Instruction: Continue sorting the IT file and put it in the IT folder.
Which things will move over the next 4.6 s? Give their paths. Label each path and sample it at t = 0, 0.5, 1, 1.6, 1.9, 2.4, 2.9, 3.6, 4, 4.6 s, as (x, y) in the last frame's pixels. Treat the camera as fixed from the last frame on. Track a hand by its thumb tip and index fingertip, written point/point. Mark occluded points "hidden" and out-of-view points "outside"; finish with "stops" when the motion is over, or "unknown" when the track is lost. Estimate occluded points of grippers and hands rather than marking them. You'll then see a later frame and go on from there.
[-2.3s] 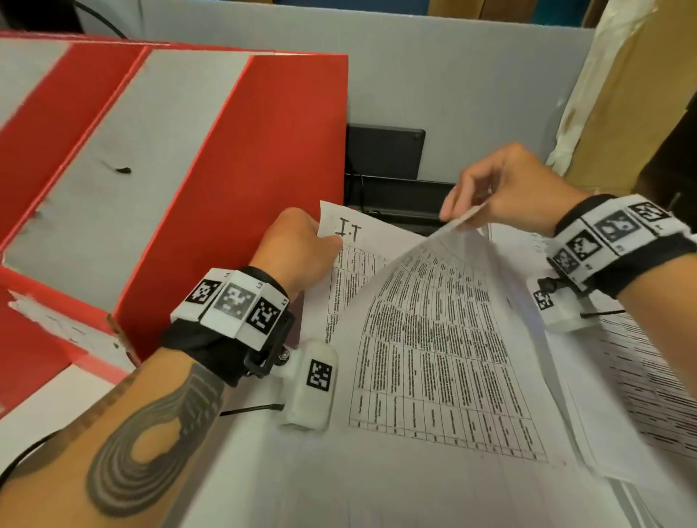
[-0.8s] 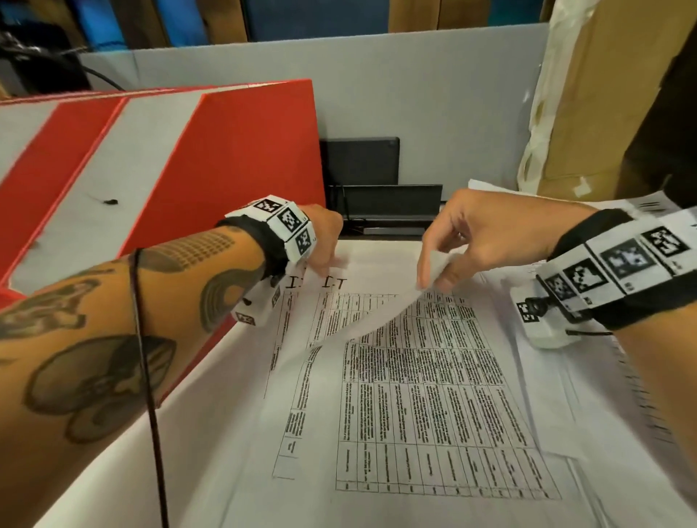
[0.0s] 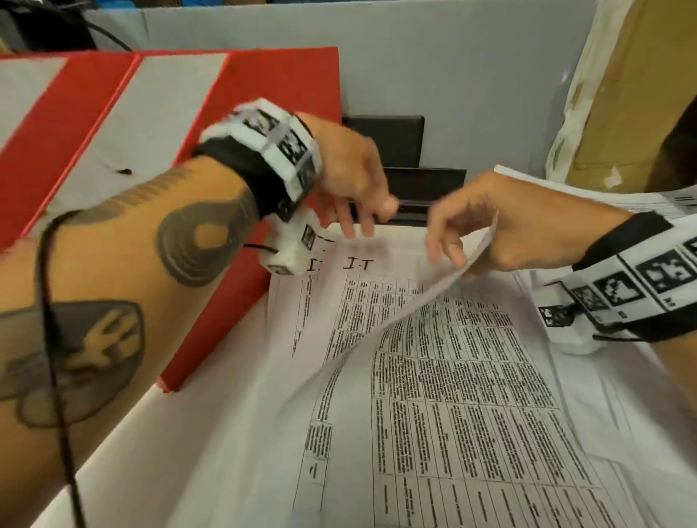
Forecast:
stack of printed sheets marked I.T: (446, 397) (440, 384) (433, 374) (450, 402) (453, 403) (447, 400) (436, 385) (434, 372) (427, 363) (435, 355)
left hand: (401, 209)/(383, 222) (351, 229)/(346, 222) (391, 215)/(404, 214) (340, 271)/(342, 248) (360, 281)/(351, 256) (368, 244)/(373, 224) (369, 247)/(370, 239) (368, 220)/(360, 225) (370, 211)/(366, 207) (436, 182)/(440, 199)
right hand: (457, 282)/(434, 261) (434, 254)/(420, 239) (429, 251)/(413, 230) (449, 280)/(438, 270) (445, 282)/(431, 269) (438, 279)/(415, 257) (455, 269)/(439, 230) (443, 254)/(438, 243) (440, 255)/(422, 236) (455, 248)/(448, 237)

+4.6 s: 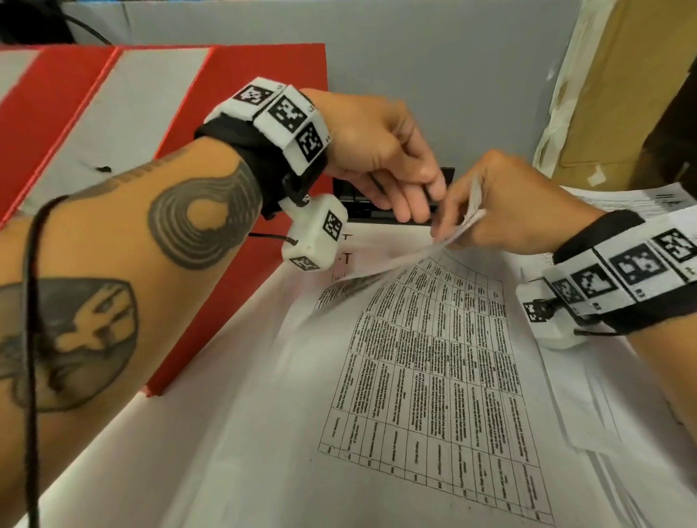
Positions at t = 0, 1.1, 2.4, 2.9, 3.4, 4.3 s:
stack of printed sheets marked I.T: (425, 354) (430, 374) (432, 373) (428, 375) (426, 366) (436, 373)
left hand: (424, 180)/(428, 197) (362, 238)/(356, 235) (346, 257)/(343, 239) (364, 224)/(357, 203) (382, 242)/(376, 238) (384, 207)/(374, 214)
right hand: (443, 247)/(437, 235) (428, 261)/(430, 243) (445, 262)/(426, 243) (434, 260)/(420, 232) (453, 267)/(435, 241) (445, 259)/(441, 188)

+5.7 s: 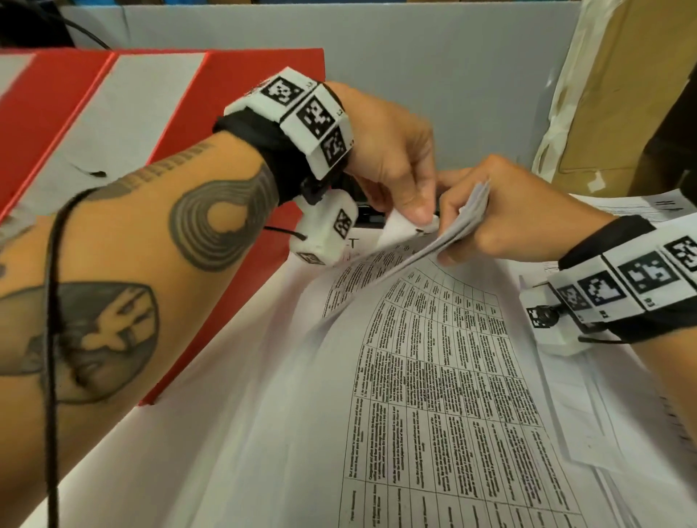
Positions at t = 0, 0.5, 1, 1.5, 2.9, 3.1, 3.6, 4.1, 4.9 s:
left hand: (419, 224)/(416, 225) (325, 259)/(330, 233) (371, 211)/(361, 210) (409, 177)/(403, 179) (458, 153)/(416, 177) (369, 219)/(349, 215) (329, 228)/(332, 204) (398, 204)/(387, 200) (342, 221)/(349, 200)
right hand: (436, 267)/(443, 249) (439, 277)/(427, 237) (427, 274)/(409, 216) (438, 265)/(441, 222) (435, 266)/(436, 243) (440, 265)/(425, 185) (440, 269)/(422, 242) stops

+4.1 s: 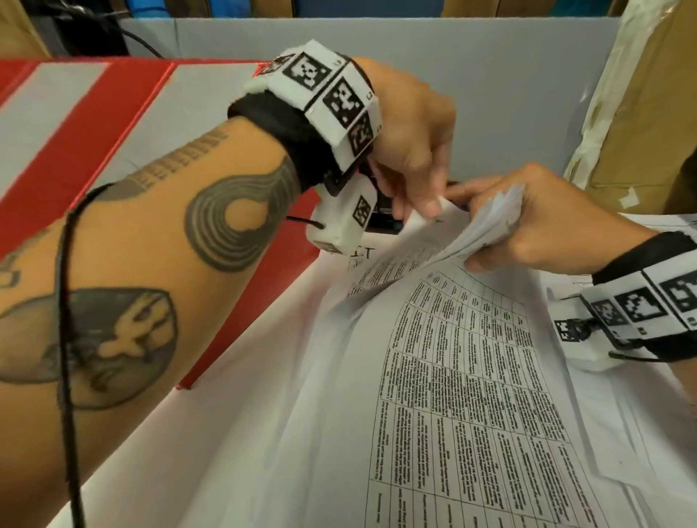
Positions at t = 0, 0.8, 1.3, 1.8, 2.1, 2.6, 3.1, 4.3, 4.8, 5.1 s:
stack of printed sheets marked I.T: (457, 386) (455, 391) (455, 389) (452, 395) (453, 393) (454, 393) (454, 389) (447, 380) (435, 179) (480, 132)
left hand: (430, 211)/(420, 207) (370, 226)/(377, 206) (425, 221)/(419, 211) (367, 245)/(360, 229) (358, 252)/(359, 226) (423, 210)/(405, 188) (385, 246)/(367, 234) (493, 129)/(461, 96) (398, 71)/(386, 73) (429, 27)/(389, 34)
right hand: (462, 273)/(459, 244) (464, 278)/(453, 247) (457, 278)/(459, 251) (467, 282)/(449, 239) (465, 279)/(458, 249) (457, 282)/(454, 250) (470, 279)/(448, 202) (446, 252)/(460, 233) outside (571, 81)/(572, 59)

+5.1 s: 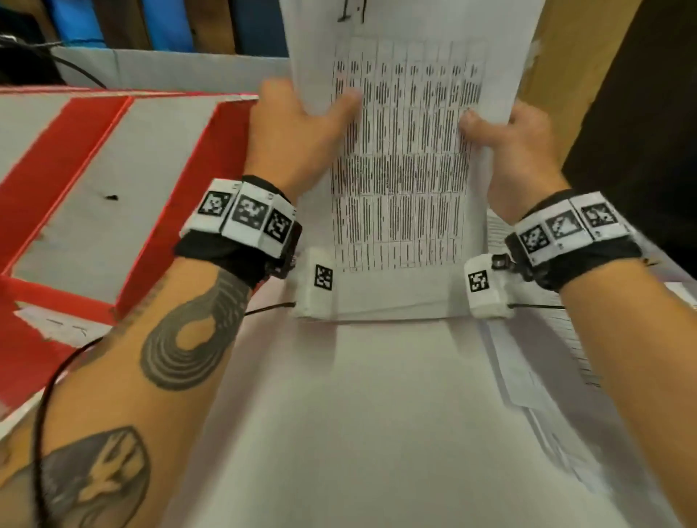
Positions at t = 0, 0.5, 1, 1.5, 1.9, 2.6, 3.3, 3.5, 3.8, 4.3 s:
stack of printed sheets marked I.T: (403, 158) (393, 163) (391, 159) (383, 163) (408, 150) (487, 210) (654, 386) (648, 386) (648, 385) (627, 378)
left hand: (357, 83)/(327, 86) (353, 109)/(342, 105) (347, 112)/(340, 101) (342, 126)/(333, 118) (351, 160)/(348, 162) (422, 231)/(408, 217) (561, 361)/(520, 366) (551, 377)/(491, 379) (549, 380)/(490, 380) (516, 338)/(469, 245)
right hand: (462, 121)/(461, 105) (454, 137)/(454, 119) (447, 146)/(448, 115) (439, 153)/(444, 122) (467, 147)/(470, 111) outside (626, 340)/(578, 283) (622, 342)/(576, 281) (640, 352)/(575, 287) (622, 354)/(564, 304)

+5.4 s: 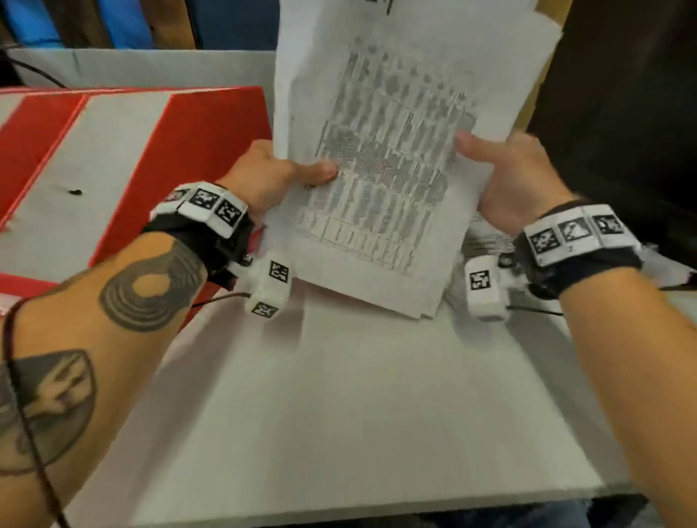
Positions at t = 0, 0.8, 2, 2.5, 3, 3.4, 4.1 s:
stack of printed sheets marked I.T: (387, 158) (363, 145) (368, 146) (357, 141) (357, 134) (361, 142) (352, 139)
left hand: (337, 176)/(330, 169) (327, 114)/(314, 104) (318, 62)/(290, 67) (295, 1)/(277, 26) outside outside/(278, 15) (308, 115)/(302, 109)
right hand: (451, 144)/(452, 129) (413, 111)/(422, 92) (404, 84)/(426, 69) (411, 51)/(463, 11) outside outside (420, 19)/(443, 19)

